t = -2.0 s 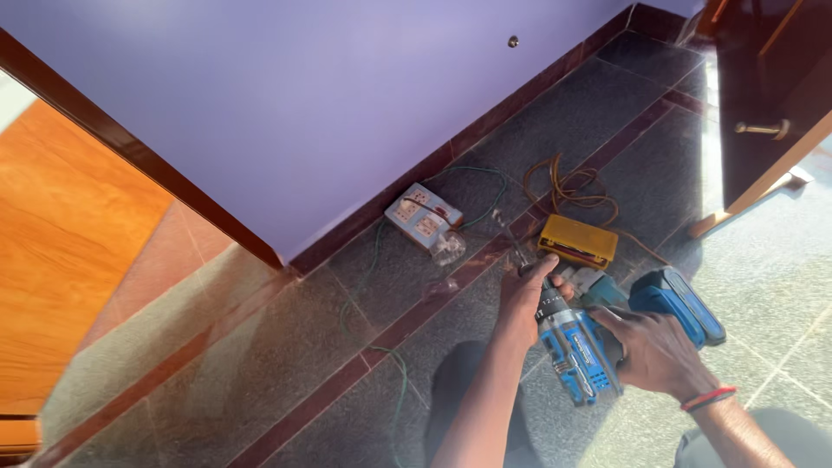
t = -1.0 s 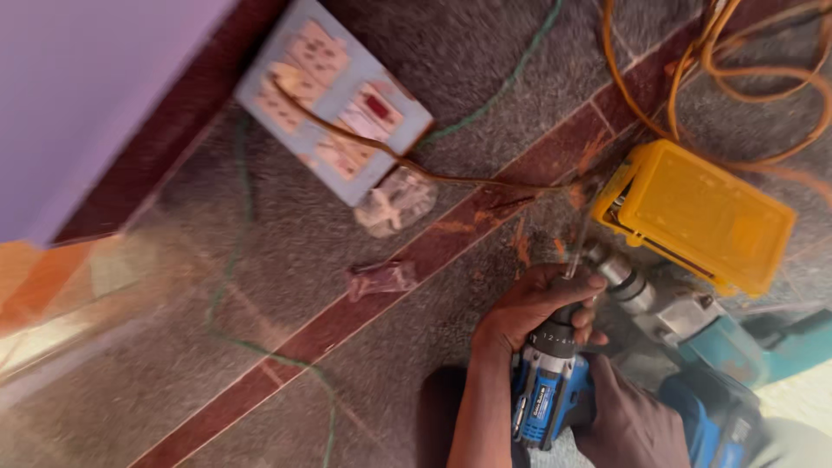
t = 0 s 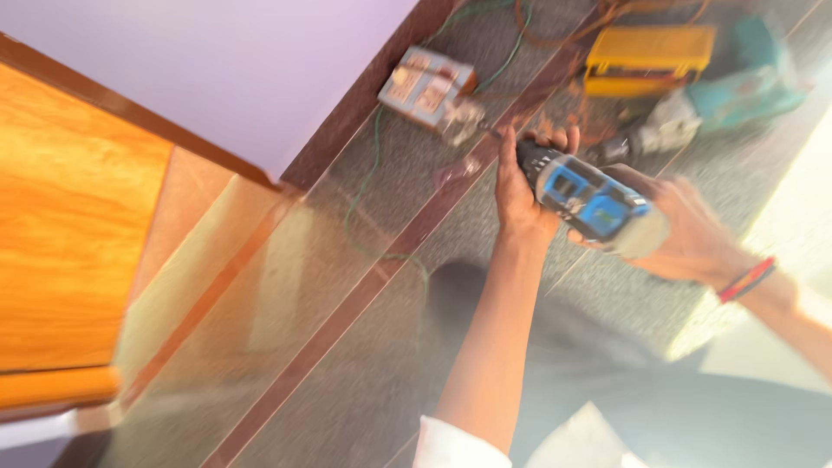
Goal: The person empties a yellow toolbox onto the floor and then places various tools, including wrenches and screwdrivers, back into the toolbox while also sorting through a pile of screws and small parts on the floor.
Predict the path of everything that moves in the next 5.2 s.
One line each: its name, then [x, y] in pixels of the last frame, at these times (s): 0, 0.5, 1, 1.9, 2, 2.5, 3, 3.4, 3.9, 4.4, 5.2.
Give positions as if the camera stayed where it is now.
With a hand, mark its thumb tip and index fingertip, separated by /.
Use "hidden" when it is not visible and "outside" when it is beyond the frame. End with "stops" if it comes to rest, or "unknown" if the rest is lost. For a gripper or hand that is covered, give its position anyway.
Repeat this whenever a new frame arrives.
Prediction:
blue cordless drill: [591, 202] [612, 275] [628, 297] [625, 308] [614, 309] [610, 297] [590, 320] [595, 334] [603, 330] [609, 332] [670, 329]
dark drill bit: [491, 130] [493, 185] [467, 199] [484, 197] [479, 197] [482, 194] [449, 209] [466, 212] [471, 211] [470, 204] [498, 175]
left hand: [509, 130]/[532, 147] [530, 159]/[527, 195] [523, 190]/[523, 224] [525, 182]/[532, 228] [516, 185]/[526, 229] [509, 177]/[520, 221] [483, 194]/[505, 232] [506, 205]/[525, 244] [507, 200]/[524, 240] [503, 191]/[520, 240] [524, 179]/[532, 214]
right hand: [582, 249]/[596, 185] [605, 270]/[584, 259] [615, 313]/[592, 282] [614, 323]/[590, 295] [608, 320]/[579, 292] [605, 296]/[576, 297] [583, 312]/[560, 297] [597, 329]/[572, 302] [596, 326]/[576, 298] [620, 327]/[575, 311] [692, 310]/[656, 283]

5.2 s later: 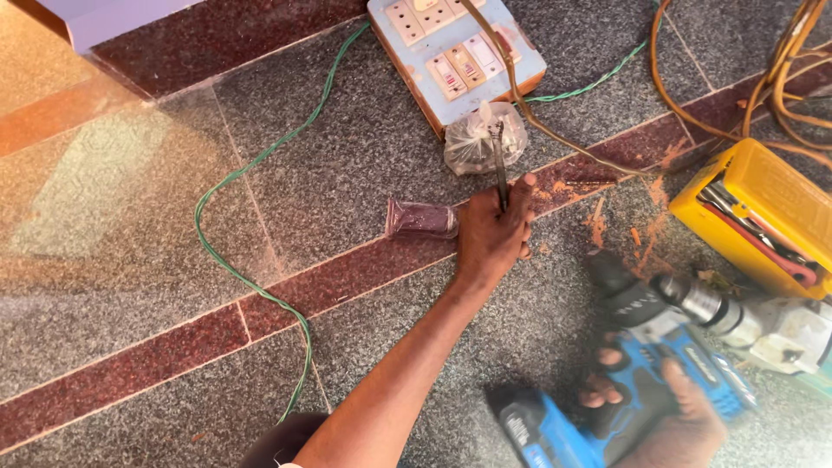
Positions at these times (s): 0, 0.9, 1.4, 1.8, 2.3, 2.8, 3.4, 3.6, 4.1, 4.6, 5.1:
blue cordless drill: [643, 377] [639, 326] [639, 326] [639, 326] [676, 337] outside stops
dark drill bit: [501, 169] [535, 178] [535, 179] [536, 178] [537, 173] [540, 179] [541, 178] [540, 178] [542, 188] [544, 193] [518, 150]
teal corded drill: [774, 331] [747, 279] [770, 312] [824, 344] outside stops
yellow toolbox: [758, 221] [758, 221] [758, 221] [758, 221] [758, 221] [758, 205] [779, 157] [814, 163] [814, 163] [737, 189] [562, 234]
left hand: [528, 180]/[526, 222] [535, 193]/[527, 229] [537, 191]/[525, 227] [528, 193]/[522, 226] [541, 193]/[528, 215] [540, 192]/[529, 221] [543, 199]/[524, 218] [541, 206]/[528, 224] [542, 219]/[523, 215] [539, 216]/[519, 209] [516, 170]/[515, 157]
right hand: [677, 364]/[640, 325] [733, 327]/[784, 296] [732, 333]/[778, 274] [731, 323]/[789, 278] [661, 314]/[708, 250] [730, 261]/[806, 200] [738, 196]/[793, 139] [604, 190]/[614, 159] [712, 190]/[776, 147] [717, 248]/[768, 150] [545, 297]/[564, 193]

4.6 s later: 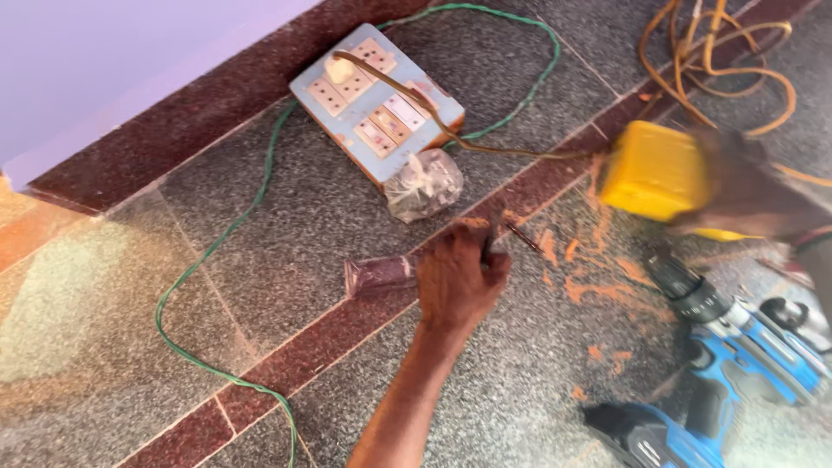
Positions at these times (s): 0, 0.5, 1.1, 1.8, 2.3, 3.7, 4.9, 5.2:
dark drill bit: [491, 231] [451, 204] hidden hidden hidden [471, 194] [473, 196] [459, 197]
yellow toolbox: [670, 179] [513, 270] [520, 265] [517, 263] [517, 265] [576, 227] [549, 231] [573, 210]
black permanent marker: hidden hidden hidden [503, 322] [499, 307] [558, 441] stops
red-handled tool: [699, 217] [699, 217] [699, 217] [699, 217] [699, 217] hidden [546, 294] [565, 263]
bunch of drill bits, wrenches and screws: hidden hidden [463, 301] [463, 301] [463, 301] [517, 269] [527, 255] [553, 229]
left hand: [492, 254]/[473, 252] [453, 224]/[450, 210] [458, 203]/[443, 244] [452, 209]/[449, 239] [452, 208]/[448, 248] [487, 213]/[461, 244] [468, 210]/[470, 242] [461, 214]/[472, 229]
right hand: [672, 237]/[685, 137] [518, 334]/[508, 228] [554, 202]/[554, 204] [523, 344]/[522, 315] [526, 348]/[530, 306] [590, 264]/[589, 236] [603, 222]/[594, 230] [627, 209]/[618, 230]

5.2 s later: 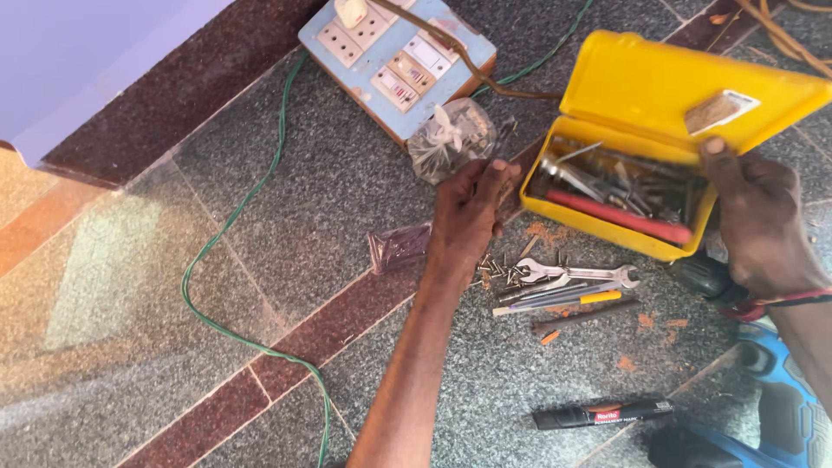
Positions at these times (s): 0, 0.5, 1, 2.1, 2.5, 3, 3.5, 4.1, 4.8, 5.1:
blue cordless drill: [780, 390] [780, 390] [780, 390] [780, 390] [780, 390] [780, 390] [780, 390] [780, 390] [780, 390] [824, 406]
dark drill bit: [498, 146] [508, 164] [518, 178] [498, 197] [496, 170] hidden hidden hidden hidden hidden
yellow toolbox: [637, 156] [636, 167] [641, 159] [578, 319] [619, 241] [602, 239] [631, 230] [571, 353] [655, 157] [655, 157]
bunch of drill bits, wrenches and screws: [618, 185] [608, 185] [608, 189] [544, 319] [520, 368] stops
left hand: [500, 166]/[513, 183] [546, 180]/[517, 173] [543, 192]/[518, 187] [503, 202]/[491, 200] [508, 171]/[503, 174] [490, 182]/[491, 190] [498, 195]/[506, 174] [511, 198]/[524, 192] [524, 199]/[526, 179] [536, 211]/[537, 193]
right hand: [709, 153]/[692, 180] [697, 163]/[700, 161] [748, 139]/[826, 99] [611, 383]/[575, 366] [665, 257]/[679, 206] [652, 264]/[671, 192] [667, 222]/[704, 185] [616, 337]/[623, 286] [720, 236]/[761, 181] [746, 346]/[751, 269]

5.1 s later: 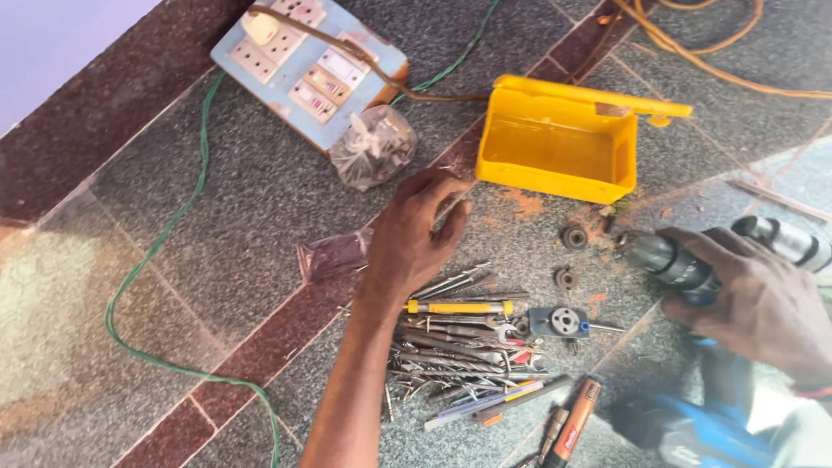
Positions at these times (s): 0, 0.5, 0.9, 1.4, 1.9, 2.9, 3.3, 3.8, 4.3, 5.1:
blue cordless drill: [722, 358] [797, 319] [809, 280] [694, 202] stops
yellow toolbox: [562, 140] [562, 140] [562, 140] [492, 134] [521, 189] [538, 215] [511, 196] stops
yellow-handled screwdriver: [458, 308] [458, 308] [458, 308] [458, 308] [458, 308] [473, 309] [480, 296] [511, 293] [542, 270] [504, 305]
left hand: [468, 204]/[467, 187] [481, 216]/[479, 196] [482, 223]/[481, 205] [463, 213]/[444, 155] [491, 192]/[461, 185] [458, 222]/[452, 181] [453, 221]/[451, 162] [455, 216]/[455, 158] [448, 207]/[448, 157] [456, 207]/[449, 162]
right hand: [670, 308]/[667, 238] [735, 259]/[705, 203] [719, 204]/[728, 146] [567, 191]/[575, 136] [582, 253]/[584, 228] [509, 325]/[502, 302] [507, 319]/[497, 286] [530, 308]/[529, 282] [545, 292]/[536, 264] [512, 324]/[505, 288]

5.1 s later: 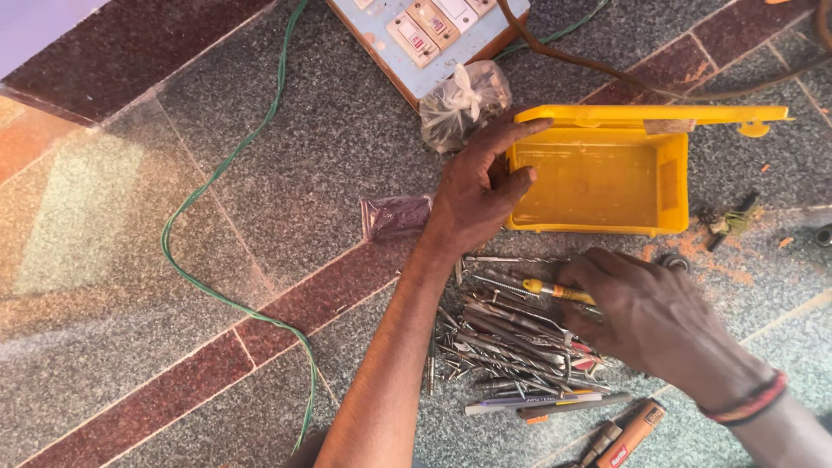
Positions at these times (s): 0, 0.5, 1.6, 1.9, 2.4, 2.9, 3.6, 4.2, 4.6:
yellow toolbox: [601, 169] [595, 172] [606, 176] [607, 172] [609, 173] [619, 164] [610, 169] [602, 172] [601, 177]
yellow-handled screwdriver: [559, 291] [563, 282] [565, 209] [585, 242] stops
bunch of drill bits, wrenches and screws: [514, 341] [514, 341] [514, 341] [514, 341] [514, 341] [514, 341] [514, 341] [506, 337] [501, 330]
left hand: [532, 175]/[540, 122] [532, 175]/[542, 124] [531, 160]/[545, 132] [530, 167]/[548, 134] [534, 171]/[550, 137] [548, 150]/[581, 120] [535, 161]/[552, 129] stops
right hand: [561, 312]/[562, 273] [570, 304]/[573, 275] [595, 226]/[589, 210] [576, 231]/[566, 218] [570, 231]/[547, 218] [618, 211]/[603, 199] [522, 353]/[532, 299] [525, 362]/[534, 296] [519, 351]/[532, 296]

